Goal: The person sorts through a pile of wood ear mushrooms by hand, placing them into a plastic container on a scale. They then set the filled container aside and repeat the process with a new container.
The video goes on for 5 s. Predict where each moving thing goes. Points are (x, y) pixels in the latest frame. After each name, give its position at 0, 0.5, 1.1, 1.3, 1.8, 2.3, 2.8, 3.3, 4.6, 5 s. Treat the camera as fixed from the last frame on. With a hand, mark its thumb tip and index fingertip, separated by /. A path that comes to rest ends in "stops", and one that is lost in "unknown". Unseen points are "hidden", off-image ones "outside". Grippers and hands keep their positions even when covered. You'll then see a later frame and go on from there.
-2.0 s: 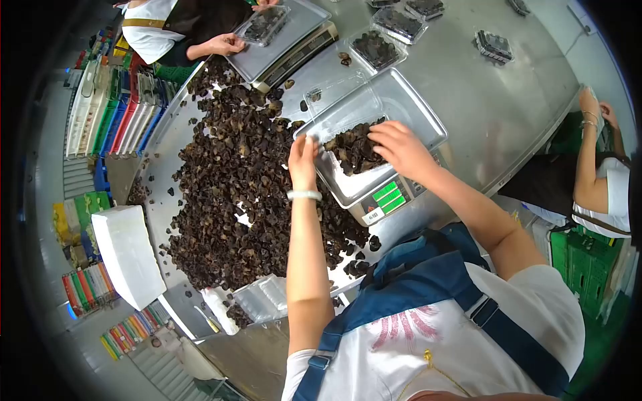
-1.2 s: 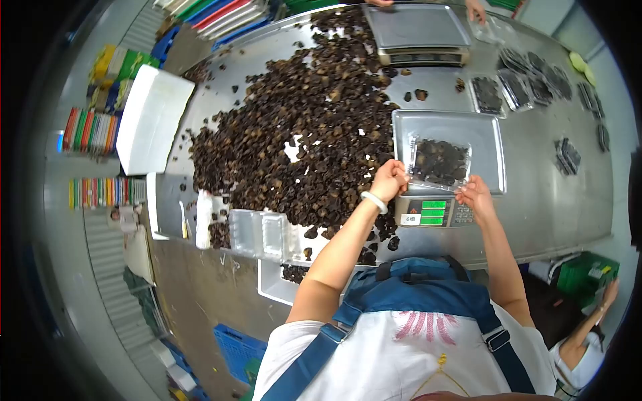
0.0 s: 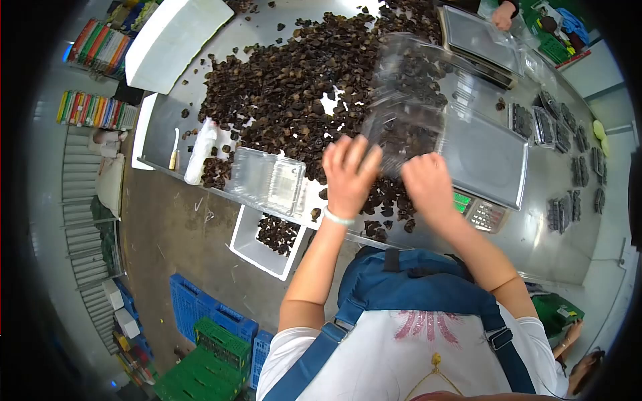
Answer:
clear plastic clamshell container: (403, 135) (484, 158) (484, 158) (484, 158) (484, 158) (484, 158) (484, 158) (483, 158) (496, 164) (484, 160)
handful of wood ear mushrooms: hidden hidden hidden (362, 165) (368, 172) (410, 160) (483, 157) (480, 158) (491, 164) (484, 160)
left hand: (375, 166)/(367, 149) (374, 195)/(367, 176) (361, 136)/(353, 122) (365, 182)/(365, 169) (361, 186)/(366, 146) (411, 170)/(419, 139) (484, 168)/(499, 136) (477, 165)/(480, 145) (493, 163)/(501, 152) (449, 136)/(455, 126)
right hand: (408, 178)/(410, 176) (401, 199)/(395, 176) (366, 143)/(364, 119) (379, 181)/(371, 167) (383, 185)/(376, 155) (421, 172)/(429, 142) (492, 180)/(509, 152) (497, 175)/(500, 165) (513, 188)/(513, 181) (511, 204)/(511, 197)

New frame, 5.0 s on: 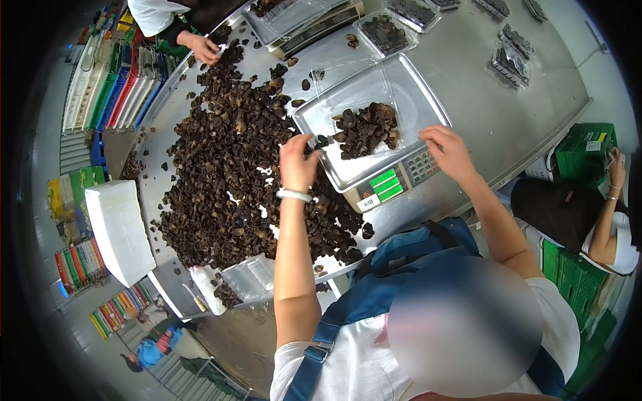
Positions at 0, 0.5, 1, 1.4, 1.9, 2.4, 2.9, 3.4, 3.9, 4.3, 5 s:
clear plastic clamshell container: (366, 130) (369, 130) (367, 132) (368, 131) (377, 124) (508, 67) stops
clear plastic clamshell container: hidden hidden hidden hidden hidden (263, 273) (273, 222) (356, 131) stops
stack of empty clear plastic containers: (251, 278) (251, 278) (251, 278) (251, 278) (251, 278) (251, 278) (251, 278) (251, 278) (263, 281) (238, 285) (238, 285)
handful of wood ear mushrooms: (366, 129) (368, 129) (366, 130) (363, 132) (358, 144) (519, 79) hidden hidden hidden hidden hidden
left hand: (313, 150)/(309, 137) (343, 131)/(341, 120) (304, 90)/(317, 95) (338, 154)/(322, 145) (328, 186)/(315, 174) (282, 280)/(278, 280) (304, 259)/(299, 261) (225, 295)/(223, 303) (216, 241)/(209, 241) (172, 245)/(166, 251) (241, 246)/(231, 231)
right hand: (430, 142)/(423, 137) (413, 135)/(405, 131) (431, 136)/(424, 132) (403, 144)/(400, 135) (404, 150)/(402, 139) (416, 112)/(411, 102) (320, 258)/(306, 257) (337, 207)/(317, 193) (264, 277)/(250, 260) (237, 262)/(228, 262) (243, 239)/(225, 225)

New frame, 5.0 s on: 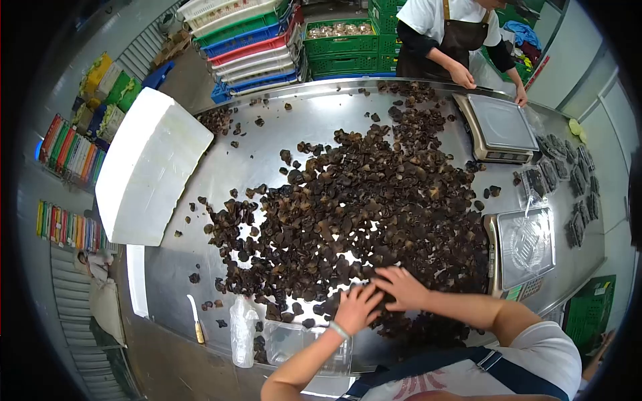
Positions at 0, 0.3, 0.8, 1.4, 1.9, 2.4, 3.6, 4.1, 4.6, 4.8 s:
clear plastic clamshell container: (528, 244) (528, 244) (528, 244) (528, 244) (528, 244) (539, 249) (536, 256) stops
handful of wood ear mushrooms: hidden hidden (396, 305) (421, 303) (550, 250) (550, 248) (536, 255) stops
left hand: (377, 311)/(380, 290) (358, 292)/(353, 266) (379, 321)/(386, 307) (406, 311)/(409, 294) (538, 255)/(544, 241) (535, 254)/(543, 237) (458, 253)/(464, 244) (531, 263)/(538, 250) (513, 231)/(503, 226) (518, 208)/(515, 211)
right hand: (386, 305)/(374, 280) (378, 293)/(369, 269) (407, 314)/(405, 301) (422, 311)/(423, 292) (545, 258)/(552, 242) (547, 258)/(552, 244) (555, 263)/(556, 255) (550, 271)/(550, 264) (552, 265)/(552, 259) (554, 259)/(555, 253)

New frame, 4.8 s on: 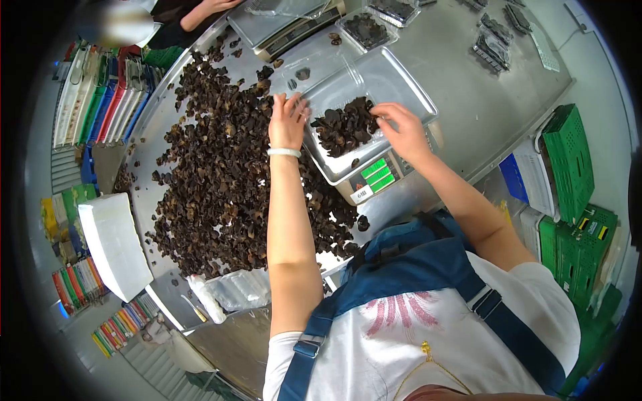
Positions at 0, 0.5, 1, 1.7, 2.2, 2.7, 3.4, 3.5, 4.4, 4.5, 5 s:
clear plastic clamshell container: (344, 126) (347, 130) (412, 72) (489, 55) stops
clear plastic clamshell container: hidden hidden hidden (226, 300) (368, 88) (397, 87) stops
handful of wood ear mushrooms: (344, 126) (338, 130) (393, 86) (412, 163) hidden hidden hidden hidden hidden hidden hidden
handful of wood ear mushrooms: hidden hidden hidden hidden hidden hidden (275, 245) (273, 246) (277, 216) (290, 191) (417, 57)
left hand: (273, 100)/(292, 95) (329, 162)/(319, 157) (258, 232)/(239, 229) (234, 299)/(233, 301) (245, 246)/(233, 255) (296, 261)/(273, 244) (281, 257)/(266, 249) (280, 259)/(263, 252) (287, 226)/(265, 201) (298, 204)/(279, 173) (410, 75)/(420, 49)
right hand: (381, 120)/(378, 111) (384, 130)/(380, 123) (440, 105)/(436, 97) (298, 251)/(284, 248) (349, 142)/(342, 136) (314, 251)/(288, 256) (285, 245)/(265, 240) (288, 247)/(266, 241) (287, 228)/(269, 207) (298, 202)/(283, 178) (415, 71)/(421, 50)

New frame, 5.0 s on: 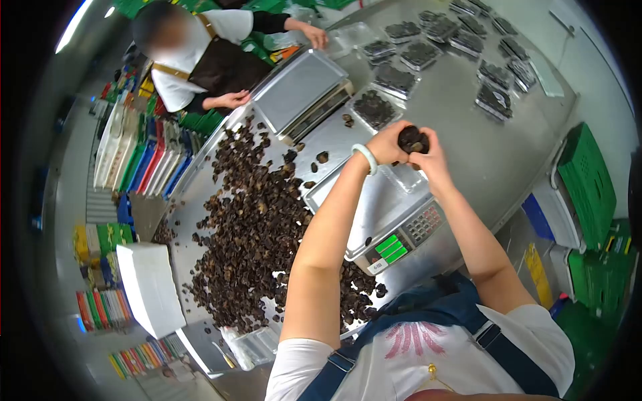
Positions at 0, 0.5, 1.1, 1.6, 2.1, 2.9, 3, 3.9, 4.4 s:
clear plastic clamshell container: (404, 170) (368, 193) (368, 198) (355, 210) stops
handful of wood ear mushrooms: (412, 140) (363, 192) (368, 196) (354, 210) stops
left hand: (406, 161)/(414, 132) (365, 212)/(351, 173) (372, 206)/(368, 187) (339, 228)/(327, 216) (303, 241)/(300, 237) (309, 244)/(306, 245) (328, 263)/(321, 262) (326, 263)/(326, 260) (362, 290)/(365, 283)
right hand: (410, 157)/(415, 133) (383, 212)/(368, 181) (394, 204)/(394, 176) (380, 198)/(369, 178) (385, 200)/(376, 192) (398, 236)/(392, 233) (391, 251)/(385, 248) (361, 216)/(359, 208) (384, 297)/(382, 295)

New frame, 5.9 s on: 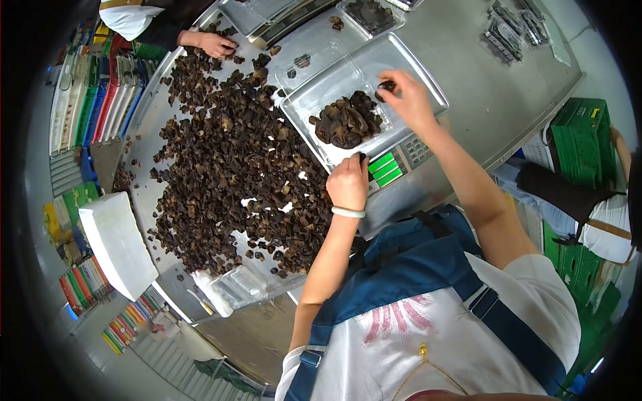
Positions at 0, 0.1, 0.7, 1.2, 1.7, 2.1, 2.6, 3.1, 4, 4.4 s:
clear plastic clamshell container: (347, 120) (347, 120) (347, 120) (347, 120) (348, 119) (341, 140) (422, 61) (475, 77) (475, 77) hidden
clear plastic clamshell container: hidden hidden hidden hidden hidden hidden hidden (245, 279) (347, 127) (347, 127)
handful of wood ear mushrooms: (346, 120) (346, 120) (346, 120) (346, 120) (346, 120) (341, 139) (422, 61) (475, 77) (475, 77) hidden
left hand: (365, 160)/(358, 158) (362, 158)/(357, 158) (351, 155)/(347, 156) (262, 136)/(263, 136) (300, 110)/(302, 105) (328, 172)/(319, 160) (246, 261)/(231, 264) (260, 286)/(258, 290) (302, 255)/(281, 253) (312, 254)/(305, 251)
right hand: (381, 92)/(381, 77) (369, 101)/(365, 85) (411, 122)/(406, 116) (420, 130)/(417, 126) (405, 111)/(399, 110) (388, 136)/(385, 126) (467, 87)/(463, 78) (353, 181)/(350, 173) (348, 208)/(335, 203) (339, 227)/(335, 225)

